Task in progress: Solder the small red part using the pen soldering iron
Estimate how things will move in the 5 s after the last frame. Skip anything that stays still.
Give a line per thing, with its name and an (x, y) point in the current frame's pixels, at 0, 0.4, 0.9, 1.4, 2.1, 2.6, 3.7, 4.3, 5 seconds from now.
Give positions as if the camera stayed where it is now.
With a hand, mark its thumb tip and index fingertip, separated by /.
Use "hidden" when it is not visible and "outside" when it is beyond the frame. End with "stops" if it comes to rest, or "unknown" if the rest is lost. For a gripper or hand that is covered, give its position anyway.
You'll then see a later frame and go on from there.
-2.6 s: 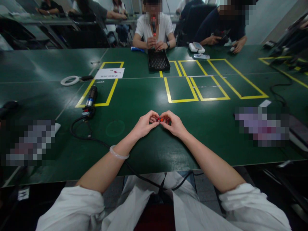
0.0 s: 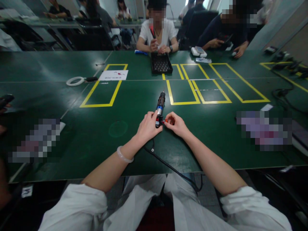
black corded pen-shaped tool with blue label: (160, 110) (160, 111) (161, 110) (157, 109) (106, 101) (97, 102) stops
left hand: (162, 126)/(159, 112) (161, 126)/(159, 112) (163, 124)/(158, 112) (157, 121)/(154, 109) (110, 110)/(102, 104) (104, 111)/(96, 107) (162, 122)/(160, 122) stops

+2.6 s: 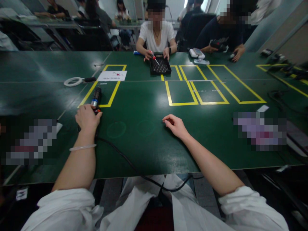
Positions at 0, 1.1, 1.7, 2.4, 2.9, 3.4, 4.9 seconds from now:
black corded pen-shaped tool with blue label: (95, 103) (95, 103) (95, 103) (95, 103) (95, 103) (95, 102) (156, 111)
left hand: (102, 112)/(94, 108) (161, 123)/(159, 123) (161, 124)/(159, 123) (160, 125)/(159, 123) (141, 111)/(141, 111) (102, 111)/(93, 108) (159, 127)/(156, 114)
right hand: (165, 121)/(163, 121) (160, 125)/(160, 123) (161, 123)/(161, 122) (160, 125)/(161, 123) (161, 125)/(162, 122) (161, 125)/(161, 121) (164, 122)/(165, 122)

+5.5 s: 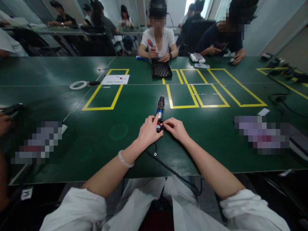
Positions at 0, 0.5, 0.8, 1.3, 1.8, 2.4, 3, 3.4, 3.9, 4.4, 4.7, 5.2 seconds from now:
black corded pen-shaped tool with blue label: (160, 114) (160, 114) (153, 112) (109, 105) (98, 104) stops
left hand: (162, 131)/(160, 116) (164, 125)/(159, 113) (156, 124)/(152, 112) (114, 113)/(105, 107) (104, 114)/(95, 108) (99, 111)/(94, 112) (126, 107)/(127, 105) (162, 127)/(160, 125) stops

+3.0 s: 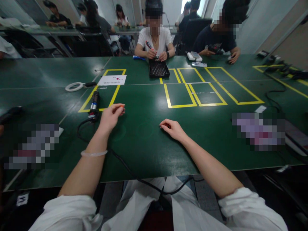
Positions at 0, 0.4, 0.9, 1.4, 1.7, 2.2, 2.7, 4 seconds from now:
black corded pen-shaped tool with blue label: (94, 106) (94, 106) (94, 106) (94, 106) (94, 106) (94, 106) (94, 106) (156, 116)
left hand: (123, 108)/(124, 106) (160, 127)/(158, 125) (159, 126)/(158, 126) (160, 130)/(158, 127) (160, 129)/(158, 127) (159, 128)/(157, 125) (105, 113)/(92, 108) (158, 134)/(155, 119)

